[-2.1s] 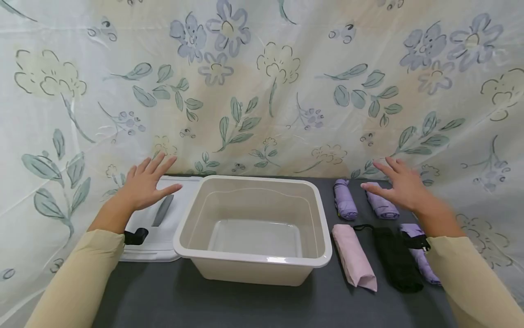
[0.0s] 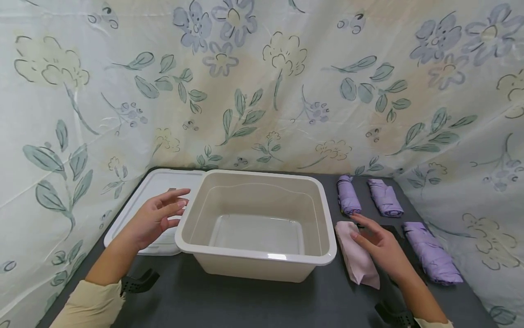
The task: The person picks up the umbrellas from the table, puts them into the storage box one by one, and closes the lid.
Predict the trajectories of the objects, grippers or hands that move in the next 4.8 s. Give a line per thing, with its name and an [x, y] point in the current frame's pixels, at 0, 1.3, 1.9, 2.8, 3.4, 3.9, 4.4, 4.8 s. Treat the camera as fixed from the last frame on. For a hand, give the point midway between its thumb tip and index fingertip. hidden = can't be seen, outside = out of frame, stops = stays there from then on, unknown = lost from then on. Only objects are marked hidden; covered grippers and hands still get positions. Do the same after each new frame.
pink folded umbrella: [355, 254] [355, 254] [355, 254] [352, 252] [352, 250] [355, 245] [361, 234] [359, 225]
right hand: [355, 225] [356, 243] [352, 244] [345, 243] [343, 243] [349, 235] [356, 218] [357, 208]

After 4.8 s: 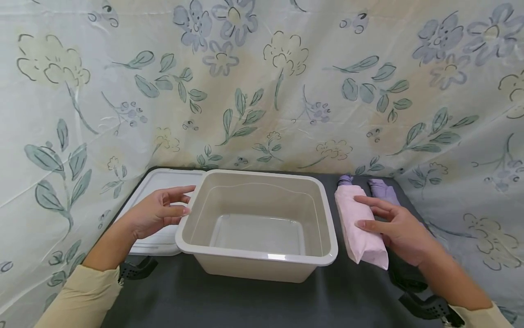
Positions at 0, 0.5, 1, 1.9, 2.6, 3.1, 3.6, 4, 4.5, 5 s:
pink folded umbrella: [360, 226] [344, 213] [317, 205] [274, 204] [249, 211] [238, 219] [229, 227] [225, 230] stops
right hand: [358, 210] [341, 196] [314, 188] [269, 190] [243, 200] [229, 209] [220, 220] [218, 226] [218, 230] [221, 233]

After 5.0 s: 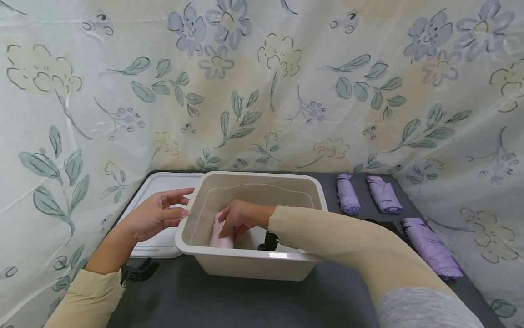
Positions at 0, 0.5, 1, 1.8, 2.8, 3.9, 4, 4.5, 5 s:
right hand: [220, 232] [218, 230] [217, 228] [237, 207] [299, 204] [383, 206] [386, 209] [397, 223] [400, 232]

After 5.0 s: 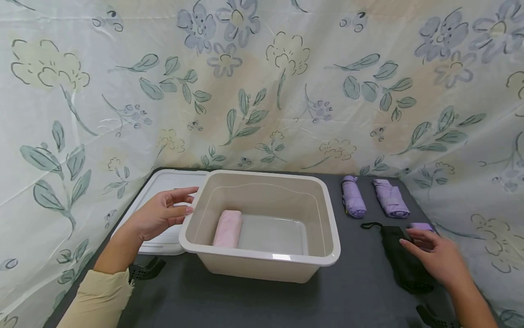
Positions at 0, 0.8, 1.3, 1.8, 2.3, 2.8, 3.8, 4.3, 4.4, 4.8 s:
black folded umbrella: [407, 260] [407, 260] [406, 259] [403, 258] [402, 258] [402, 257] [401, 256] [399, 256] [397, 255] [392, 246]
right hand: [407, 236] [402, 241] [400, 242] [394, 245] [389, 246] [390, 247] [389, 252] [387, 249] [386, 246] [384, 236]

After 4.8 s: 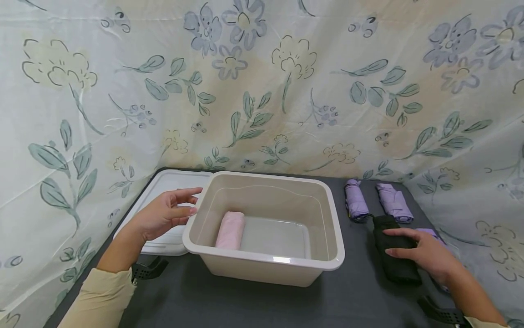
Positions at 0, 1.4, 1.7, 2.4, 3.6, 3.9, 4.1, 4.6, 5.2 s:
black folded umbrella: [396, 251] [368, 219] [358, 212] [322, 204] [286, 204] [280, 208] [278, 211] [271, 217] [257, 223]
right hand: [388, 241] [364, 204] [354, 196] [320, 189] [284, 190] [277, 193] [274, 196] [264, 204] [250, 209]

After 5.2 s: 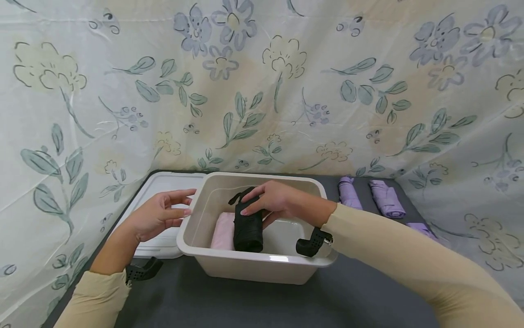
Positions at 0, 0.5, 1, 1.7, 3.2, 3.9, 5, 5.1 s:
black folded umbrella: [249, 222] [242, 226] [241, 230] [236, 231] [244, 233] [250, 235] stops
right hand: [242, 209] [236, 213] [235, 220] [230, 224] [241, 230] [244, 237] [248, 225] [247, 222]

